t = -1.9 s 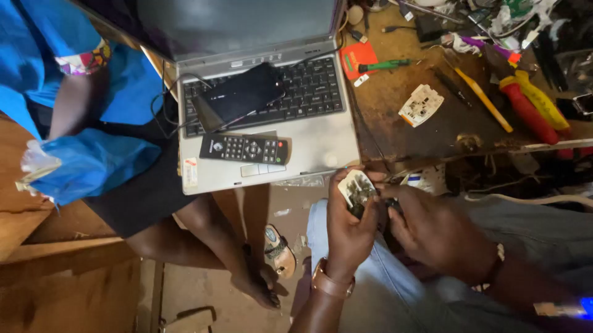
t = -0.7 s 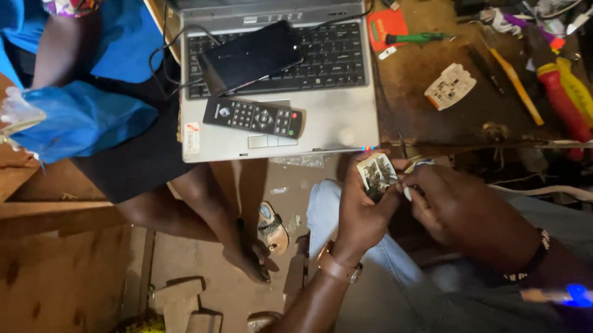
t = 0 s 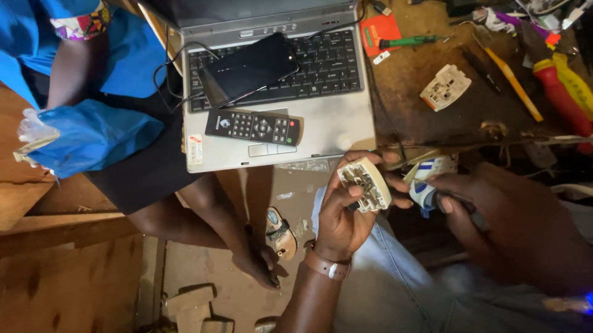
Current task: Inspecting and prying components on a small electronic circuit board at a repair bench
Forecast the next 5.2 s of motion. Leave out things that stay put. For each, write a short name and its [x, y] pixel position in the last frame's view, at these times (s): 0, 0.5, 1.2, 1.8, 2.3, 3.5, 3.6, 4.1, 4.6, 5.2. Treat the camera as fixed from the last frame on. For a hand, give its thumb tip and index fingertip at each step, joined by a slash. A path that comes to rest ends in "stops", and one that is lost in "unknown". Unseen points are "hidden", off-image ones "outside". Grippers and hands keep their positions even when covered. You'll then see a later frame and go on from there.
white plug adapter body: [365, 185] [365, 190] [371, 182] [381, 184] [386, 183] [387, 188] [383, 185] [386, 187] [391, 189] [395, 187]
small black-handled screwdriver: [445, 202] [439, 205] [435, 200] [422, 198] [421, 185] [429, 187] [427, 187] [428, 191] [444, 185] [443, 178]
left hand: [362, 189]/[377, 161] [361, 195]/[379, 168] [375, 194]/[377, 148] [386, 200]/[386, 152] [388, 210]/[393, 154] [383, 221]/[389, 162] [381, 216]/[386, 156] [384, 217]/[392, 158] [364, 180]/[392, 149] [386, 184]/[398, 154]
right hand: [448, 207]/[434, 186] [448, 211]/[433, 185] [428, 212]/[415, 195] [425, 205]/[419, 197] [421, 199]/[410, 180] [424, 197]/[420, 177] [425, 195]/[421, 180] [419, 197]/[417, 181] [425, 185]/[427, 194] [430, 173]/[416, 187]

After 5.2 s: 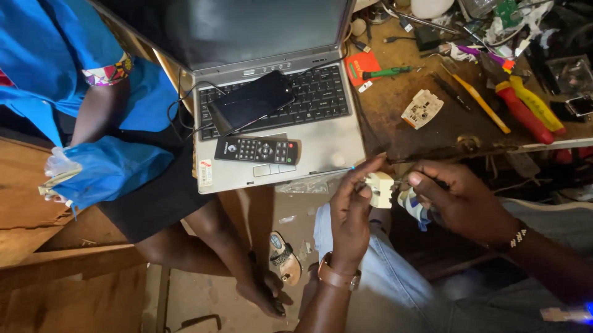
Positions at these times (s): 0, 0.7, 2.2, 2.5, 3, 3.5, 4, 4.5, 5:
white plug adapter body: [378, 190] [384, 185] [395, 193] [399, 193] [398, 191] [395, 189] [394, 187] [393, 190] [400, 190]
left hand: [369, 187]/[379, 162] [404, 194]/[380, 163] [404, 203]/[392, 173] [409, 204]/[396, 175] [410, 202]/[397, 175] [402, 201]/[390, 173] [401, 204]/[389, 183] [405, 202]/[393, 173] [412, 199]/[396, 169]
right hand: [409, 178]/[400, 192] [405, 188]/[404, 194] [405, 193]/[407, 189] [405, 188]/[419, 205] [405, 195]/[404, 203] [404, 192]/[398, 193] [409, 203]/[394, 187] [404, 199]/[396, 194] [404, 192]/[411, 196]

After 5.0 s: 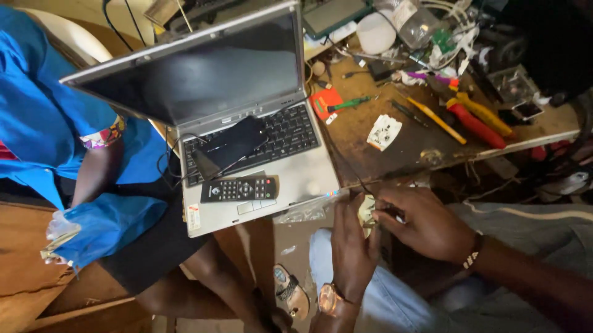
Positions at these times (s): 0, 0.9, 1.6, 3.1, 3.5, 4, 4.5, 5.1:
left hand: [377, 222]/[362, 195] [377, 222]/[367, 197] [376, 223]/[364, 197] [375, 217]/[363, 193] [372, 214]/[359, 195] [373, 218]/[359, 195] [374, 214]/[362, 193] [376, 238]/[354, 184]
right hand: [374, 215]/[382, 218] [376, 220]/[375, 209] [374, 213]/[382, 217] [370, 215]/[381, 219] [364, 210]/[376, 214] [365, 207]/[378, 213] [371, 211]/[367, 196] [376, 240]/[360, 201]

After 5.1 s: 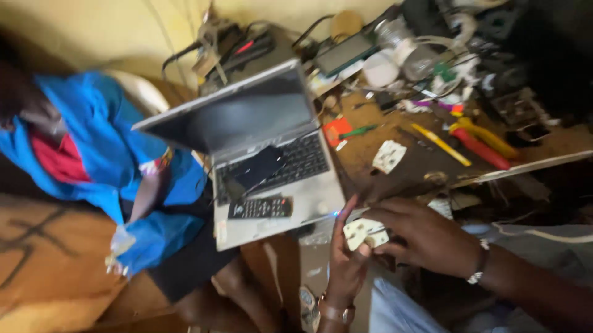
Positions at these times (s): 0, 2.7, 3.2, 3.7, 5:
white plug adapter body: [365, 234] hidden hidden [423, 238] [367, 213]
left hand: [366, 246]/[354, 201] [346, 69]/[337, 53] [353, 64]/[335, 30] [418, 95]/[402, 82] [374, 225]/[363, 188]

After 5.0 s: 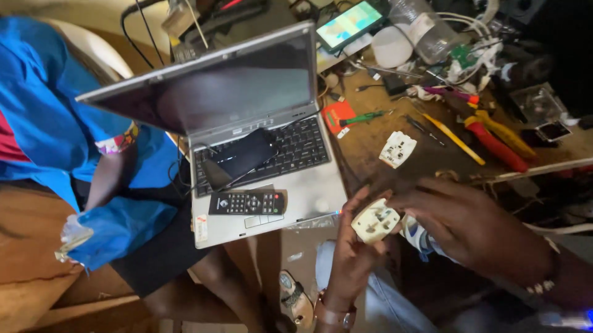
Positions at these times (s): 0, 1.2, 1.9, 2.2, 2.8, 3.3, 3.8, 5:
white plug adapter body: [375, 221] [371, 227] [371, 230] [374, 231] [374, 233] [372, 238] [373, 234] [369, 223]
small black-handled screwdriver: hidden [427, 211] [420, 218] [421, 220] [420, 219] [408, 243] [424, 236] [404, 233]
left hand: [385, 239]/[369, 190] [388, 234]/[370, 210] [387, 236]/[367, 217] [391, 240]/[369, 218] [391, 240]/[369, 218] [391, 249]/[373, 220] [394, 248]/[371, 216] [362, 237]/[358, 205]
right hand: [419, 216]/[388, 206] [414, 218]/[403, 207] [406, 226]/[395, 214] [407, 230]/[393, 215] [406, 229]/[394, 214] [396, 255]/[383, 236] [406, 242]/[398, 234] [386, 244]/[385, 225]

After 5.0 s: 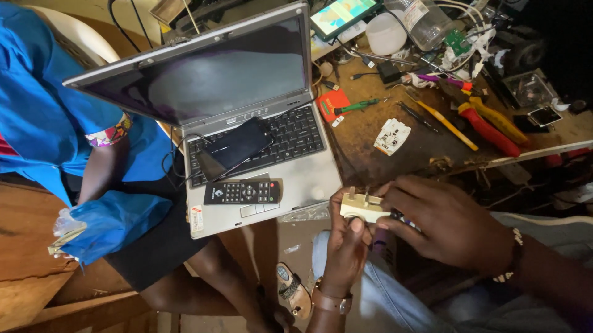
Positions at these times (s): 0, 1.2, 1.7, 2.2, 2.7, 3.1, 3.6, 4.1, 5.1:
white plug adapter body: [364, 207] [359, 206] [359, 205] [359, 206] [360, 206] [360, 205] [352, 207] [347, 207] [351, 215]
small black-handled screwdriver: [398, 216] [401, 202] [402, 200] [403, 204] [405, 197] [404, 199] [410, 197] [424, 152] [416, 175]
left hand: [357, 221]/[353, 191] [362, 213]/[375, 203] [362, 216]/[367, 195] [361, 217]/[365, 186] [363, 215]/[365, 192] [365, 216]/[361, 186] [356, 217]/[352, 186] [345, 211]/[352, 182] [338, 215]/[361, 193]
right hand: [381, 226]/[380, 209] [378, 220]/[379, 214] [378, 216]/[385, 213] [377, 208]/[376, 210] [381, 212]/[384, 211] [382, 198]/[396, 222] [381, 201]/[384, 202] [416, 155]/[414, 151] [401, 174]/[417, 201]

